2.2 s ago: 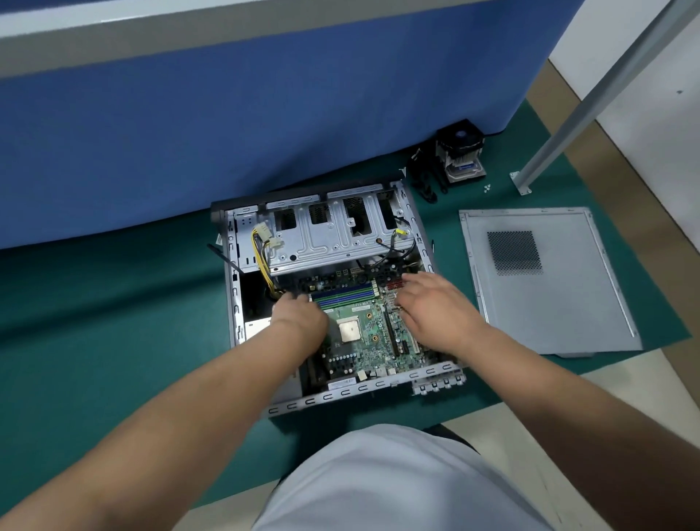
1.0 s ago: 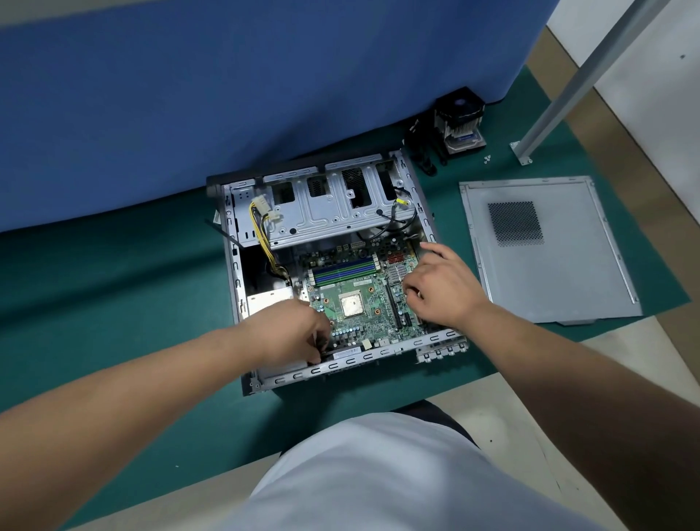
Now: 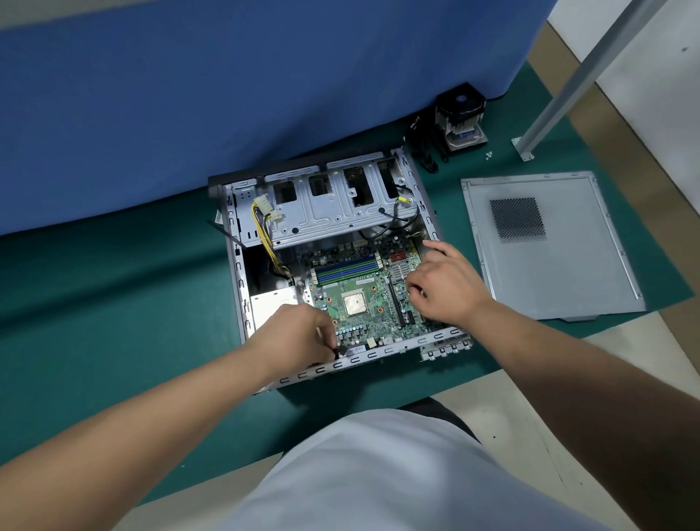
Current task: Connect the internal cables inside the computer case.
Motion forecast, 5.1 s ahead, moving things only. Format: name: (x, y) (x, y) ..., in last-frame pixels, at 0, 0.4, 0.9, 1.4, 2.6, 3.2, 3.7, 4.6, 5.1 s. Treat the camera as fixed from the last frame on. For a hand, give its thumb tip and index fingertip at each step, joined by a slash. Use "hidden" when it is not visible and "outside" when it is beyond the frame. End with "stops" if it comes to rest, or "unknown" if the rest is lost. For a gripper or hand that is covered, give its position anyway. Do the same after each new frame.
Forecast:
thin fan cable with small white plug: (337, 349) (343, 343) (338, 346) (340, 341) (385, 306) (375, 307) (371, 309) (390, 322) (391, 324)
left hand: (329, 354)/(332, 348) (340, 350)/(344, 348) (345, 352)/(337, 350) (342, 330)/(349, 331) (385, 307)/(383, 308) (370, 307)/(372, 309) (362, 307)/(367, 310) (301, 275)/(300, 273) (300, 276)/(298, 278)
right hand: (413, 284)/(417, 295) (415, 286)/(415, 289) (416, 288)/(417, 293) (400, 295)/(395, 298) (382, 314)/(381, 289) (376, 307)/(373, 302) (379, 298)/(376, 302) (399, 313)/(401, 321) (397, 313)/(400, 320)

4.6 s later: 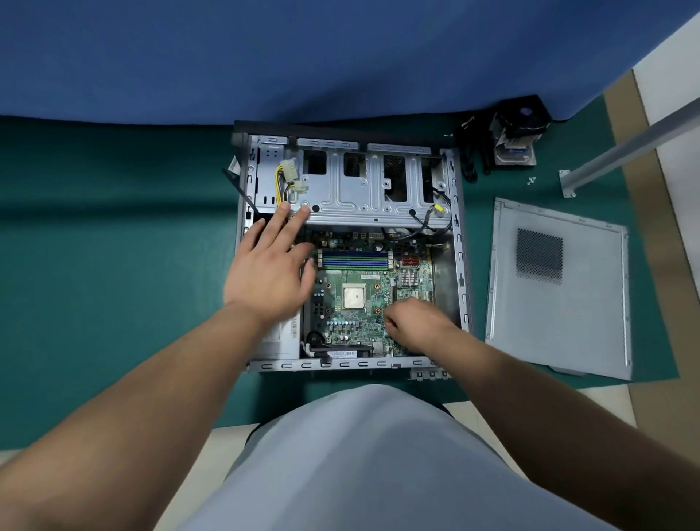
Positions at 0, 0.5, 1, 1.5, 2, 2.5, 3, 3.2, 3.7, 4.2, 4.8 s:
left hand: (310, 260)/(308, 254) (309, 260)/(305, 260) (307, 260)/(302, 258) (307, 260)/(301, 261) (308, 261)/(300, 267) (308, 262)/(300, 267) (308, 260)/(301, 269) (308, 261)/(301, 269) (307, 261)/(299, 267) (307, 261)/(299, 268) (308, 263)/(307, 254)
right hand: (397, 321)/(397, 331) (395, 321)/(396, 329) (392, 322)/(394, 329) (393, 323)/(394, 330) (394, 323)/(394, 332) (402, 326)/(390, 327) (395, 324)/(385, 327) (394, 325)/(384, 328) (394, 328)/(383, 331) (394, 324)/(385, 328) (382, 327)/(378, 323)

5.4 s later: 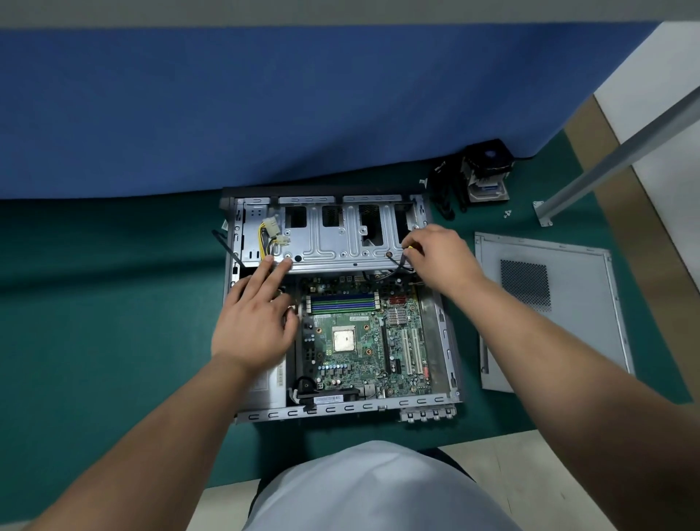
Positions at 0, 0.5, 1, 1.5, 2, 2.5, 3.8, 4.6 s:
black cable with yellow plug: (402, 261) (386, 304) (394, 310) (384, 319) (393, 317) (410, 295) stops
left hand: (293, 309)/(289, 314) (306, 317)/(318, 294) (390, 308)/(389, 306) (385, 321)/(385, 318) (395, 318)/(394, 317) (412, 294)/(411, 291) (417, 295)/(415, 297) (416, 295)/(412, 299)
right hand: (409, 248)/(406, 245) (399, 302)/(396, 290) (385, 312)/(393, 297) (375, 238)/(372, 212) (369, 239)/(360, 209) stops

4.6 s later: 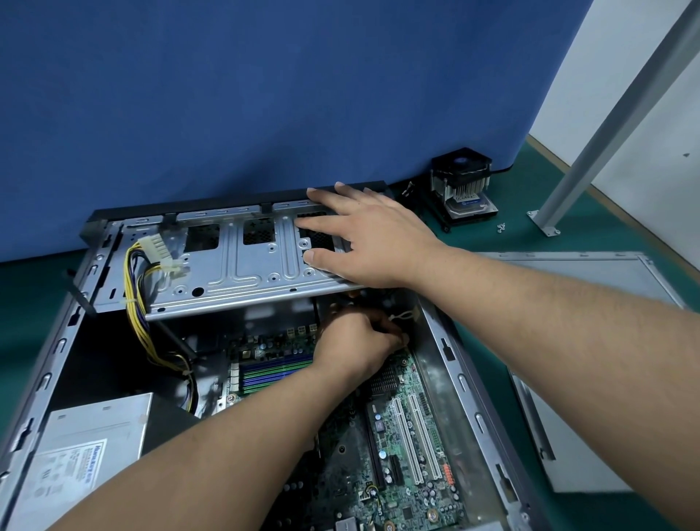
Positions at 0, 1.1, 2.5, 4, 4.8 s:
black cable with yellow plug: (400, 337) (403, 339) (371, 380) stops
long black front-panel cable: hidden hidden (379, 288) (382, 273) (393, 267)
left hand: (404, 338)/(399, 344) (411, 340)/(399, 340) (235, 344)/(249, 280) (224, 337)/(246, 290) (234, 290)/(248, 279)
right hand: (306, 249)/(296, 214) (308, 249)/(298, 216) (348, 195)/(332, 201) (367, 268)/(373, 260) (381, 279)/(375, 282)

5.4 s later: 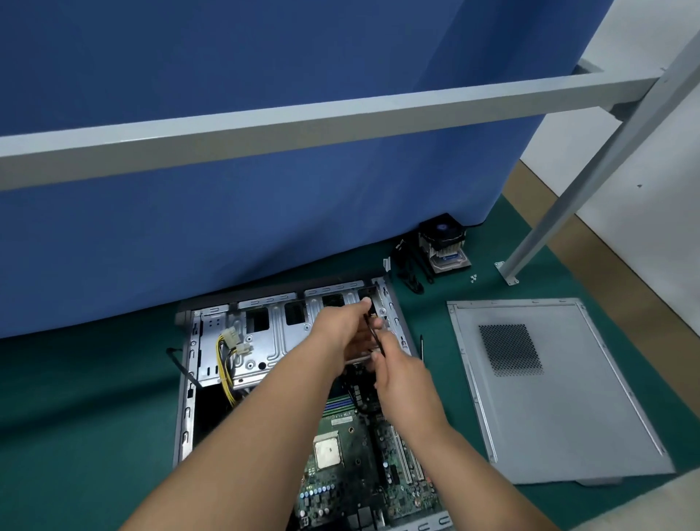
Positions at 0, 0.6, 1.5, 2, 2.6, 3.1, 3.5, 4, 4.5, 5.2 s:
long black front-panel cable: (375, 336) (375, 357) (345, 419) (342, 447) stops
left hand: (372, 303)/(375, 316) (372, 312)/(374, 311) (400, 462)/(401, 455) (422, 478)/(428, 467) (420, 474)/(424, 468) (423, 476)/(427, 472) (427, 475)/(424, 470) (427, 482)/(422, 472) (420, 482)/(420, 476) (420, 477)/(420, 480)
right hand: (377, 352)/(374, 325) (374, 395)/(371, 389) (338, 344)/(327, 310) stops

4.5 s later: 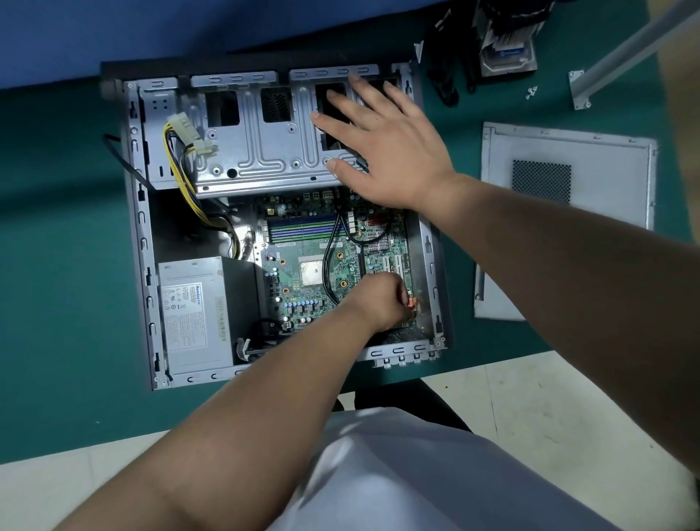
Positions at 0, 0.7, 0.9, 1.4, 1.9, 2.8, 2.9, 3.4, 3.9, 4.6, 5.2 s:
long black front-panel cable: (325, 272) (327, 273) (325, 272) (322, 273) (322, 274) (324, 271) (329, 256) (335, 294) hidden hidden hidden
black cable with black plug: hidden hidden hidden hidden hidden hidden hidden (337, 230) (350, 252) (367, 234) (363, 224)
left hand: (401, 310)/(402, 306) (402, 306)/(402, 308) (403, 307)/(402, 305) (406, 305)/(410, 301) (402, 307)/(413, 293) (398, 306)/(400, 290) (371, 291)/(373, 280) (336, 246)/(332, 236) (343, 248)/(347, 244) (369, 222)/(364, 218) (364, 215)/(366, 216)
right hand: (334, 155)/(323, 107) (334, 154)/(323, 108) (334, 154)/(323, 107) (334, 154)/(322, 107) (333, 154)/(322, 108) (333, 157)/(322, 112) (333, 160)/(321, 115) (376, 239)/(374, 224) (346, 295)/(349, 276) (374, 257)/(373, 234) (368, 261)/(357, 237)

